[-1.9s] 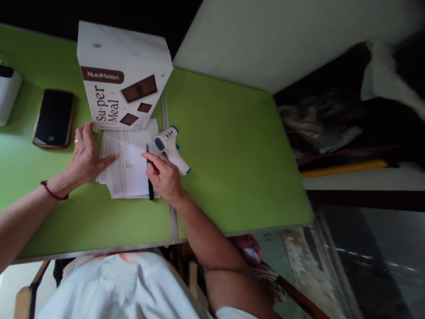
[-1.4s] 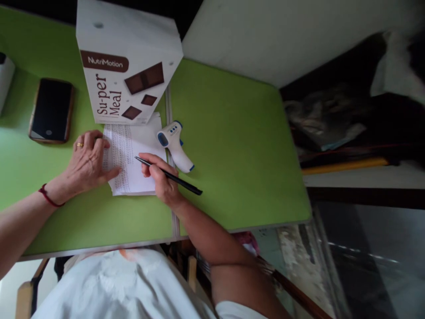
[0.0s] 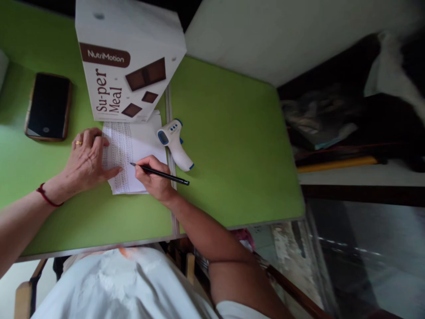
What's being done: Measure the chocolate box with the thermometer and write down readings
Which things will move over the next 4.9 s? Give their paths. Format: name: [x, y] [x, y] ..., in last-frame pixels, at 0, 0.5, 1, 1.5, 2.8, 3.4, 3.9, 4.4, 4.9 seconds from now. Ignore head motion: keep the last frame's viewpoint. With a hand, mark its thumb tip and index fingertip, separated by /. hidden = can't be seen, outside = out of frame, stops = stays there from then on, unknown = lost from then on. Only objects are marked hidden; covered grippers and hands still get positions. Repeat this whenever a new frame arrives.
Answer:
white chocolate Super Meal box: [127, 69] [127, 69] [127, 69] [127, 69] [127, 69] [127, 69] [125, 67] [137, 83] [138, 82]
white and blue infrared thermometer: [175, 144] [175, 144] [175, 144] [175, 144] [175, 144] [175, 144] [175, 144] [172, 139] [150, 149]
black pen: [160, 174] [161, 173] [161, 174] [165, 172] [165, 172] [154, 170] [149, 173] [152, 193] [152, 193]
left hand: [117, 168]/[110, 144] [117, 168]/[110, 144] [117, 168]/[109, 145] [116, 168]/[108, 144] [116, 167]/[109, 144] [109, 143]/[92, 123] [115, 115]/[95, 82] [120, 119]/[109, 99] [121, 121]/[108, 102]
right hand: [136, 167]/[137, 169] [136, 167]/[137, 169] [136, 167]/[139, 170] [140, 165]/[142, 169] [140, 165]/[142, 168] [150, 158]/[138, 152] [151, 160]/[135, 154] [165, 147]/[174, 143] [147, 162]/[135, 155]

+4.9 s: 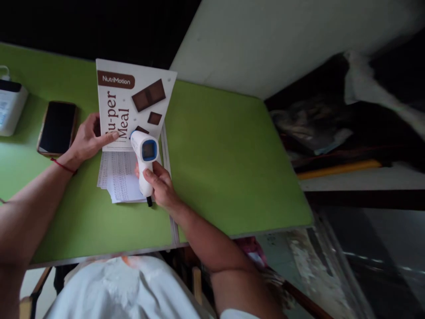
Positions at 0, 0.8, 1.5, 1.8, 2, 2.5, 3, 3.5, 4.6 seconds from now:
white chocolate Super Meal box: [133, 106] [134, 105] [134, 106] [134, 107] [132, 105] [113, 92] [118, 93] [121, 95] [121, 95]
white and blue infrared thermometer: [145, 160] [143, 159] [144, 161] [149, 161] [154, 161] [168, 152] [168, 153] [170, 157] [170, 157]
black pen: [149, 200] [149, 200] [149, 200] [149, 200] [149, 200] [149, 200] [149, 200] [147, 182] [163, 186]
left hand: [121, 137]/[110, 121] [120, 136]/[111, 122] [122, 137]/[112, 122] [121, 137]/[112, 121] [119, 134]/[110, 119] [108, 123]/[93, 105] [109, 122]/[97, 109] [119, 174]/[119, 155] [126, 195]/[126, 190]
right hand: [144, 172]/[134, 166] [139, 170]/[138, 169] [138, 172]/[139, 169] [146, 169]/[142, 169] [152, 168]/[147, 165] [162, 160]/[168, 153] [162, 161]/[168, 154] [140, 175]/[145, 173] [139, 179]/[139, 176]

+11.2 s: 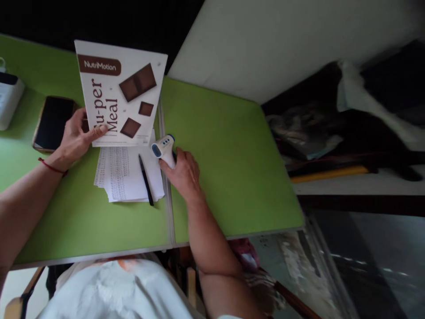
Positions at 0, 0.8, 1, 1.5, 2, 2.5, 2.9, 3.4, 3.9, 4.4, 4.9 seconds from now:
white chocolate Super Meal box: hidden [126, 107] [128, 108] [128, 107] [128, 107] [129, 107] [127, 107] [127, 107] [119, 92] [119, 92] [123, 94]
white and blue infrared thermometer: [167, 153] [141, 164] [142, 165] [142, 164] [140, 163] [141, 164] [140, 165] [139, 165] [168, 146] [165, 153] [166, 156]
right hand: [161, 159]/[171, 152] [138, 170]/[137, 173] [137, 171]/[137, 174] [138, 171]/[136, 173] [137, 171]/[136, 173] [136, 172]/[134, 172] [135, 173]/[132, 171] [133, 175]/[131, 170] [160, 159]/[166, 147] [159, 160]/[165, 154] [140, 175]/[142, 168]

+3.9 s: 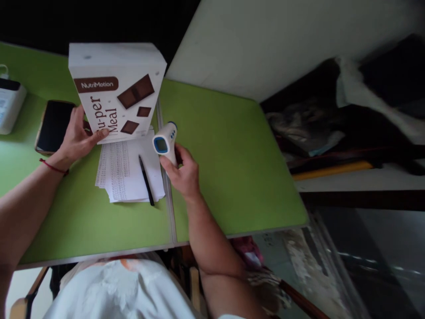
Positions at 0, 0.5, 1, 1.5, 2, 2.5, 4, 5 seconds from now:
white and blue infrared thermometer: [167, 146] [165, 153] stops
black pen: [146, 180] [146, 180] [147, 180] [171, 191] [162, 185] [158, 187] stops
left hand: [112, 134]/[98, 106] [110, 129]/[94, 110] [126, 187]/[130, 187] [120, 197]/[125, 195] stops
right hand: [159, 159]/[166, 147] [159, 160]/[165, 154] [141, 175]/[142, 169] [153, 178]/[153, 167] [135, 182]/[137, 181] stops

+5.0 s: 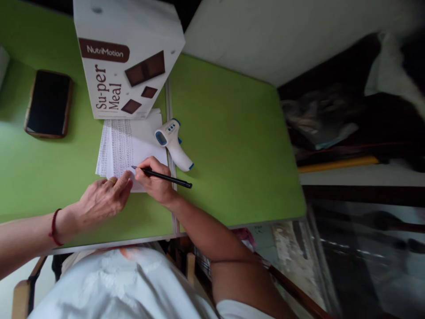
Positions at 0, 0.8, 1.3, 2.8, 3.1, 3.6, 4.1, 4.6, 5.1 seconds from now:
white chocolate Super Meal box: [127, 64] [127, 64] [127, 64] [125, 65] [128, 61] [138, 76] stops
white and blue infrared thermometer: [173, 144] [173, 144] [173, 144] [170, 141] [166, 137] [153, 149] [151, 150] stops
black pen: [162, 176] [164, 176] [165, 175] [151, 192] stops
left hand: [121, 187]/[127, 183] [122, 187]/[127, 184] [122, 186]/[126, 184] [115, 108]/[93, 69] [115, 113]/[88, 77] [122, 122]/[113, 100] [123, 126]/[117, 105] stops
right hand: [136, 169]/[140, 173] [139, 168]/[142, 173] [139, 168]/[142, 172] [163, 148]/[174, 133] [160, 150]/[166, 141] [147, 160]/[142, 156] [144, 162]/[139, 159] [143, 161]/[139, 159] [140, 163]/[139, 161]

